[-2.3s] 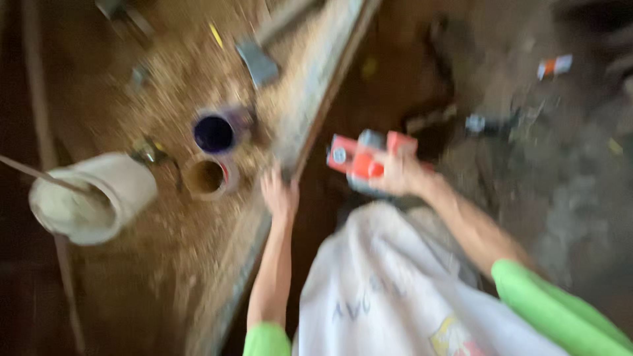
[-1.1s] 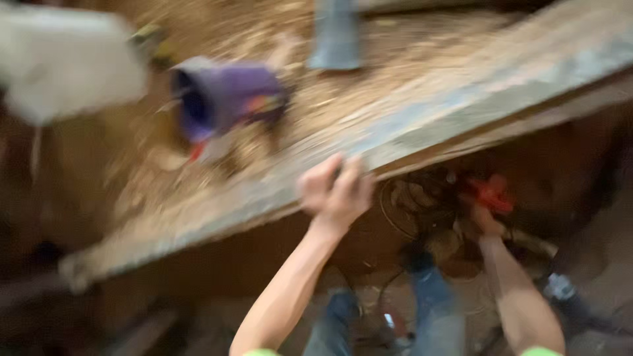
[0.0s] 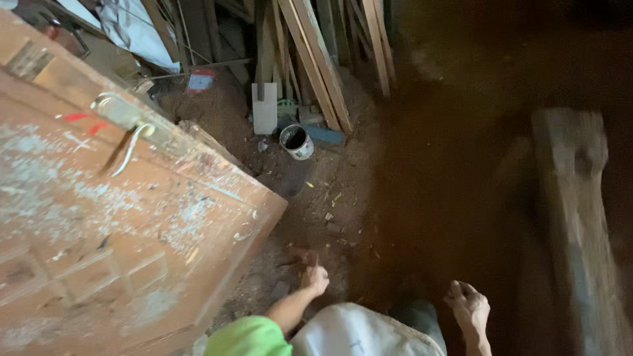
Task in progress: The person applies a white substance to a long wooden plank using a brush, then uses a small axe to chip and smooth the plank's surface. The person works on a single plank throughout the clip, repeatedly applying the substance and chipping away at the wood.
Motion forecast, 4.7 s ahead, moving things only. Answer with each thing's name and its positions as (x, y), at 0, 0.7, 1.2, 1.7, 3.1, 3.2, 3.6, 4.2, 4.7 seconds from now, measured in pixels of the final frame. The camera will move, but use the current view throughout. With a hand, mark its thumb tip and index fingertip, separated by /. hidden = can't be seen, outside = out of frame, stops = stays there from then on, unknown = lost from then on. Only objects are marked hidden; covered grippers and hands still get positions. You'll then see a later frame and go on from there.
long wooden plank with mortise holes: (375, 35) (375, 35) (352, 1) outside (458, 293) (463, 300) (464, 306) (450, 330) outside
long grey metal strip: (539, 355) (539, 355) (539, 355) (539, 355) (539, 355) (539, 355) (539, 355) outside outside
left hand: (328, 276)/(328, 272) (327, 294)/(325, 287) (331, 195)/(330, 195) (328, 75)/(329, 77) (446, 259)/(463, 270) (446, 263)/(465, 274) (451, 268)/(469, 281) (446, 292)/(462, 307) (455, 337)/(470, 355)
right hand: (454, 282)/(453, 284) (394, 155)/(402, 146) (342, 7)/outside outside (485, 351)/(478, 343) outside outside outside outside

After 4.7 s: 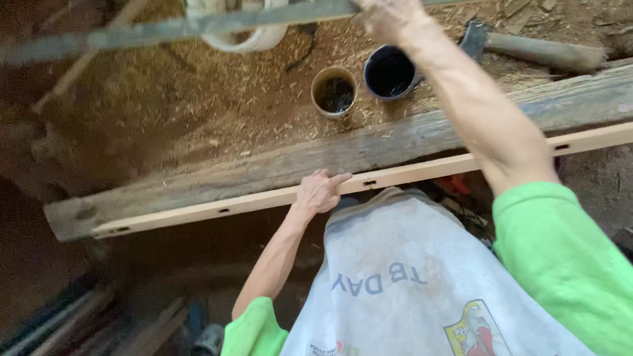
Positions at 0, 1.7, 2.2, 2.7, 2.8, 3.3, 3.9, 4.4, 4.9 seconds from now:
long wooden plank with mortise holes: (384, 179) (369, 175) (371, 157) (357, 161) (356, 159) (366, 155) (371, 155) (372, 159) (373, 160)
long grey metal strip: (331, 10) (327, 89) stops
long wooden-handled brush: hidden hidden hidden hidden (331, 3) (603, 167) outside outside outside
left hand: (333, 195)/(348, 175) (337, 186)/(342, 172) (343, 178)/(345, 164) (343, 175)/(345, 162) (345, 172)/(346, 160) (351, 164)/(350, 145) (352, 165)/(349, 147) stops

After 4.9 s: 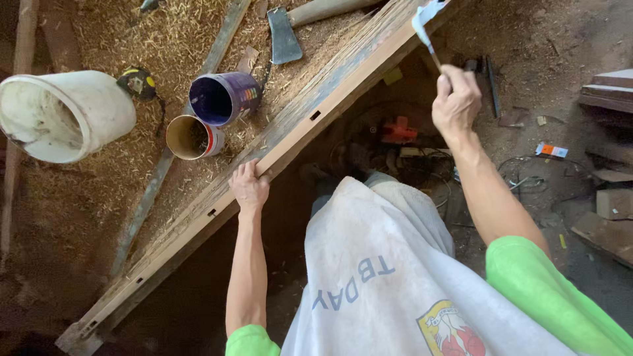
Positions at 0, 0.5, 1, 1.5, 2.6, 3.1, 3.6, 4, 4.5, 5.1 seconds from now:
long wooden plank with mortise holes: (267, 163) (267, 167) (273, 157) (272, 153) (275, 150) (274, 154) (275, 155) (269, 156) (257, 158) (260, 155)
long wooden-handled brush: (440, 67) (460, 53) (417, 95) (401, 107) (437, 76) (370, 129) (389, 109) (367, 130) (345, 134) (403, 89)
left hand: (270, 172)/(257, 160) (270, 176)/(258, 162) (277, 163)/(268, 151) (272, 164)/(267, 147) (282, 158)/(269, 147) (273, 165)/(269, 148) (274, 166)/(269, 148) (264, 174)/(257, 157) (247, 178)/(239, 161) (242, 176)/(240, 160)
right hand: (445, 77)/(444, 70) (464, 63)/(462, 53) (418, 100)/(420, 90) (413, 109)/(408, 104) (432, 87)/(428, 71) (380, 135)/(372, 125) (395, 120)/(388, 107) (368, 135)/(370, 134) (353, 144)/(344, 134) (384, 79)/(399, 90)

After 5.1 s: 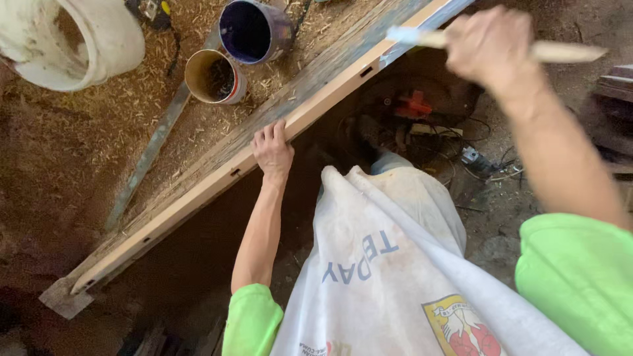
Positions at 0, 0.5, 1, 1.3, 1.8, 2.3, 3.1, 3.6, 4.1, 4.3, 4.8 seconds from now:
long wooden plank with mortise holes: (302, 118) (301, 125) (301, 123) (300, 113) (308, 114) (304, 117) (251, 153) (280, 138) (289, 131) (280, 131) (263, 138)
long wooden-handled brush: (485, 45) (441, 79) (400, 97) (475, 34) (399, 78) (413, 92) (330, 81) (305, 78) (280, 75) (270, 74) (396, 98)
left hand: (280, 140)/(282, 121) (290, 143)/(286, 126) (287, 141)/(285, 123) (297, 132)/(284, 122) (301, 136)/(290, 120) (289, 131)/(289, 118) (282, 136)/(276, 121) (282, 141)/(277, 129) (285, 143)/(280, 128) (276, 141)/(271, 126) (259, 146)/(254, 133)
right hand: (464, 33)/(478, 48) (436, 89)/(434, 72) (402, 110)/(397, 94) (468, 48)/(475, 32) (401, 89)/(399, 76) (408, 101)/(408, 84) (340, 88)/(331, 79) unknown

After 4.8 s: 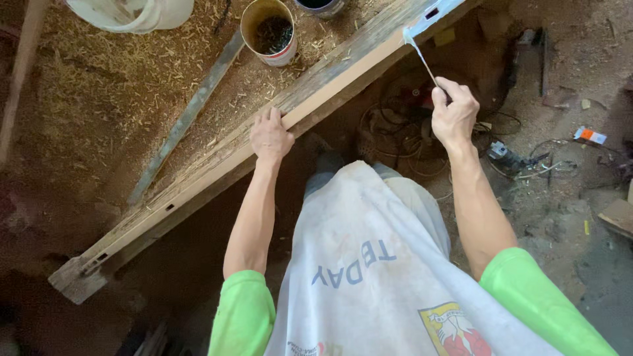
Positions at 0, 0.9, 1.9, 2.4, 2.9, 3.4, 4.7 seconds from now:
long wooden plank with mortise holes: (289, 122) (304, 115) (305, 116) (307, 115) (306, 115) (304, 116) (308, 101)
long wooden-handled brush: (435, 83) (413, 98) (476, 41) (390, 107) (372, 112) (407, 90) (404, 81)
left hand: (284, 130)/(280, 116) (281, 136)/(278, 122) (288, 135)/(283, 121) (287, 138)/(281, 122) (283, 137)/(279, 123) (282, 136)/(279, 122) (302, 131)/(288, 115)
right hand: (440, 90)/(442, 79) (421, 105)/(424, 93) (480, 55)/(479, 40) (392, 115)/(388, 102) (378, 124)/(373, 110) (404, 105)/(401, 90) (407, 96)/(403, 81)

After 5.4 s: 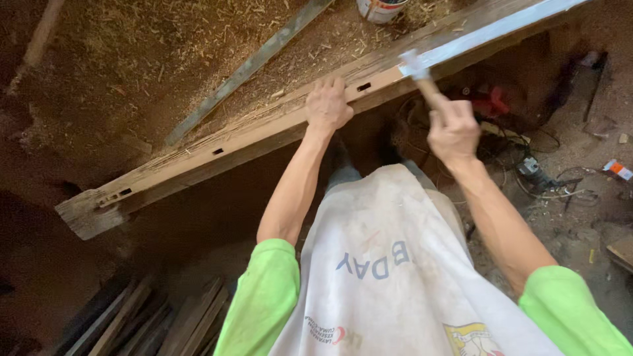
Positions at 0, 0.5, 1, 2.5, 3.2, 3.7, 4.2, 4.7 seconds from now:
long wooden plank with mortise holes: (372, 84) (373, 91) (394, 72) (372, 66) (361, 64) (370, 62) (381, 65) (374, 76)
long wooden-handled brush: (436, 100) (402, 119) hidden (435, 93) (412, 99) (369, 107) (390, 103) (445, 97)
left hand: (342, 101)/(341, 84) (337, 113)/(336, 91) (335, 112)/(331, 96) (300, 109)/(290, 88) (284, 111)/(280, 94) (292, 113)/(286, 88) (281, 119)/(280, 98) (279, 119)/(280, 102)
right hand: (435, 112)/(434, 94) (409, 121)/(404, 105) outside (439, 102)/(441, 91) (414, 109)/(413, 101) (379, 116)/(376, 104) (409, 113)/(402, 101) (433, 78)/(432, 85)

